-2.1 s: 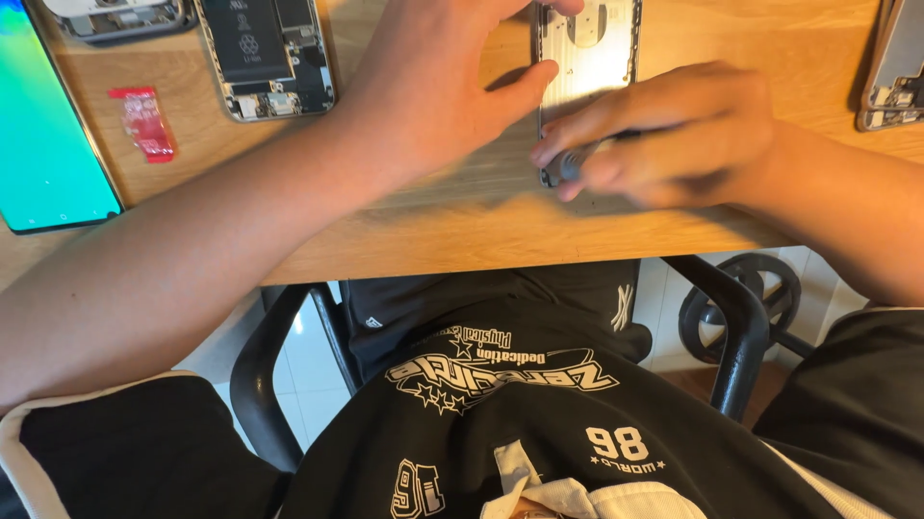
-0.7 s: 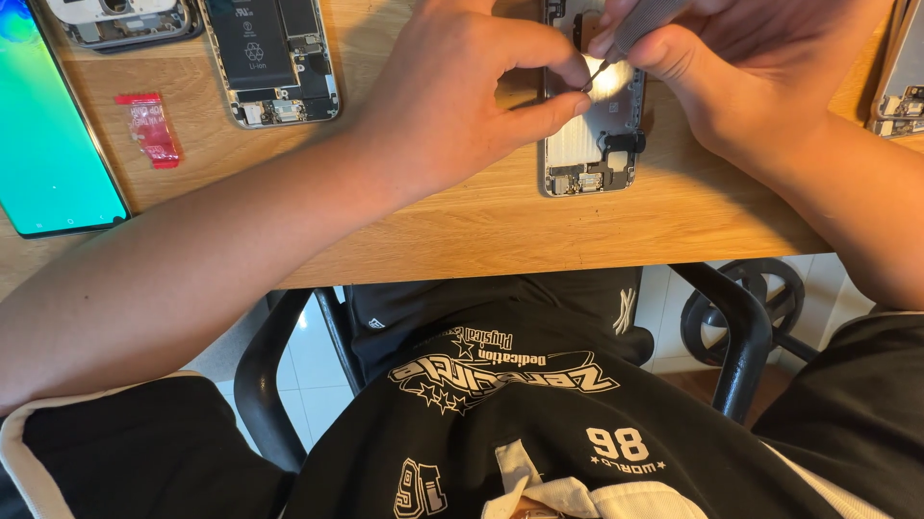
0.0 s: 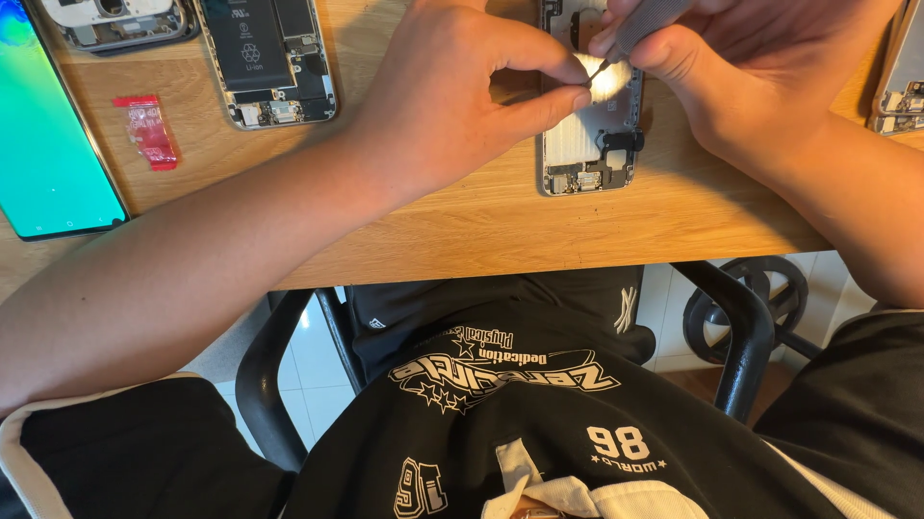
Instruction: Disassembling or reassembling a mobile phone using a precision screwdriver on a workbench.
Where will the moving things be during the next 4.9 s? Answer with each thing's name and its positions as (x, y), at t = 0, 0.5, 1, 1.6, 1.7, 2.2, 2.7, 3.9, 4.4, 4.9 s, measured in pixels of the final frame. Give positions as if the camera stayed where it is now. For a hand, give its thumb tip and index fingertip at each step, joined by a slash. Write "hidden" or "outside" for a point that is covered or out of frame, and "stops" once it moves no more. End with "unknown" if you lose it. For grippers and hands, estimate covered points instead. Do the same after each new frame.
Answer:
gray precision screwdriver: (650, 16) (646, 27) (732, 39) (718, 104) (714, 104) (702, 139) (701, 137) (690, 107) (673, 30) (666, 39)
left hand: (588, 94)/(587, 90) (590, 95)/(589, 96) (575, 150)/(606, 88) (563, 162)/(588, 97) (562, 160)/(587, 99) (565, 162)/(595, 98) (567, 163)/(595, 95) (571, 170)/(599, 35) (567, 188)/(584, 9) (577, 158)/(587, 48)
right hand: (638, 39)/(642, 43) (637, 56)/outside (686, 73)/(681, 68) (672, 128)/(795, 57) (673, 132)/(787, 56) (696, 184)/(742, 143) (684, 166)/(741, 149) (691, 133)/(748, 69) (647, 71)/outside (642, 82)/outside

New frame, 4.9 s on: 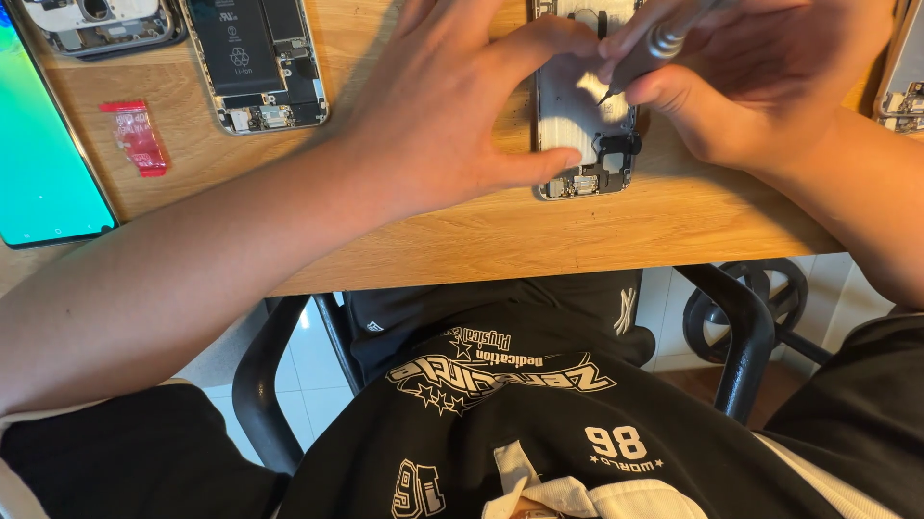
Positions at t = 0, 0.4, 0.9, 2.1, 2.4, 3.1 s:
gray precision screwdriver: (661, 43) (673, 45) (673, 49) (679, 97) (662, 113) (659, 132)
left hand: (573, 161)/(582, 50) (580, 118)/(581, 101) (581, 114)/(588, 106) (561, 143)/(570, 92) stops
right hand: (638, 85)/outside (637, 83)/outside (634, 91)/outside (650, 138)/(743, 59) (635, 150)/(708, 85) (698, 161)/(688, 119)

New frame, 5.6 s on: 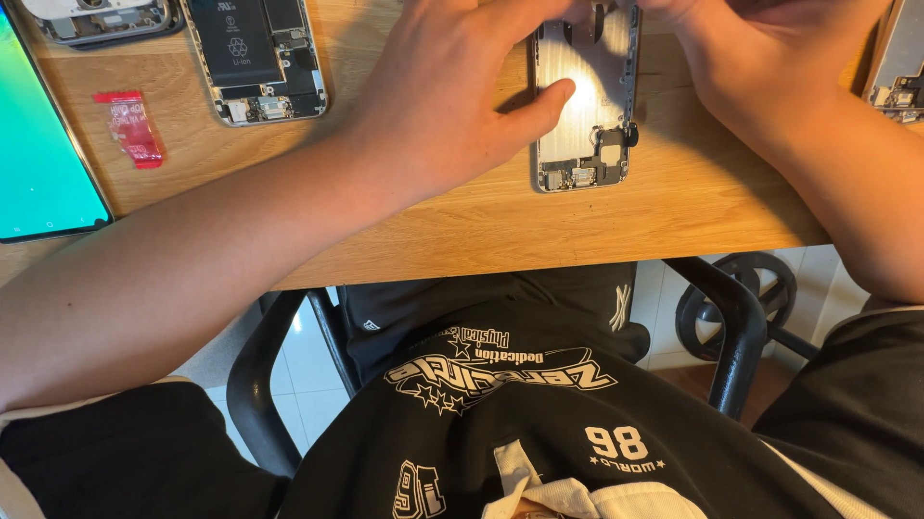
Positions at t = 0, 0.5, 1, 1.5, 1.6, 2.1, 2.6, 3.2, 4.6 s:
gray precision screwdriver: hidden hidden (639, 23) (646, 20) (646, 21) (652, 22) (671, 25) (681, 89) (710, 131)
left hand: (569, 84)/(577, 14) (582, 82)/(575, 85) (585, 84)/(579, 86) (588, 85)/(580, 80) (587, 87)/(583, 81) (588, 87)/(584, 80) (580, 146)/(595, 32) (567, 181)/(583, 47) (554, 126)/(589, 48)

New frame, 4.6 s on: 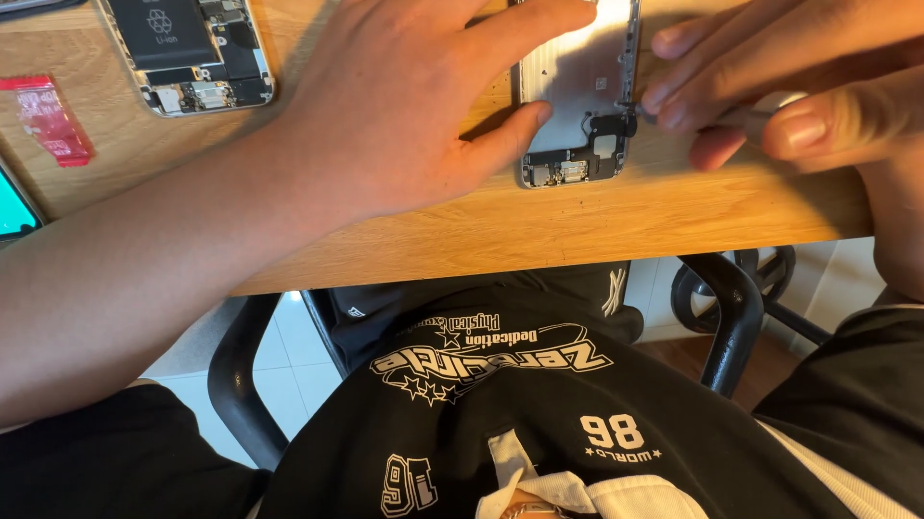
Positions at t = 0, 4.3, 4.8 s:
left hand: (540, 106)/(582, 11) (572, 189)/outside (555, 207)/outside

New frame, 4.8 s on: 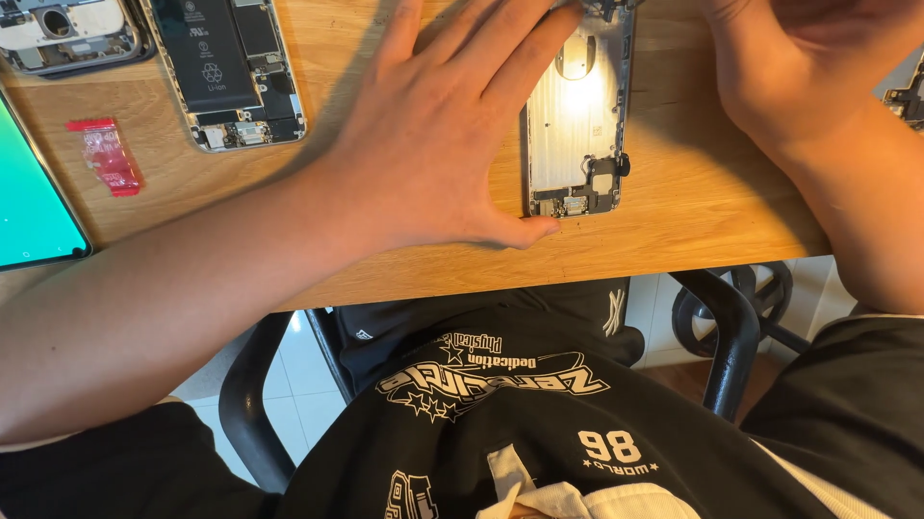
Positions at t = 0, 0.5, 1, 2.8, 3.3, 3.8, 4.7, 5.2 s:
gray precision screwdriver: hidden (679, 44) (667, 43) (669, 90) (641, 87) (611, 83) (632, 53) (642, 38)
silver phone housing without battery: (577, 108) (556, 95) (558, 98) hidden hidden (564, 123) stops
left hand: (554, 228)/(568, 9) (537, 212)/outside (539, 214)/outside unknown

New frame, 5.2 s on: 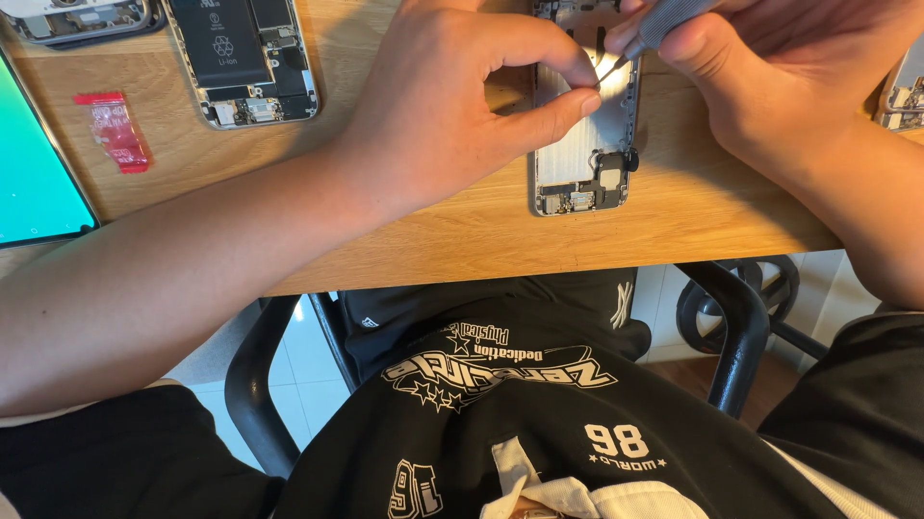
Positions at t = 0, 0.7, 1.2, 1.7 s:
gray precision screwdriver: (671, 16) (683, 19) (698, 25) (705, 28)
right hand: (670, 23)/(652, 38) (663, 28)/(651, 47) (625, 53)/(661, 63) (637, 56)/(658, 59)

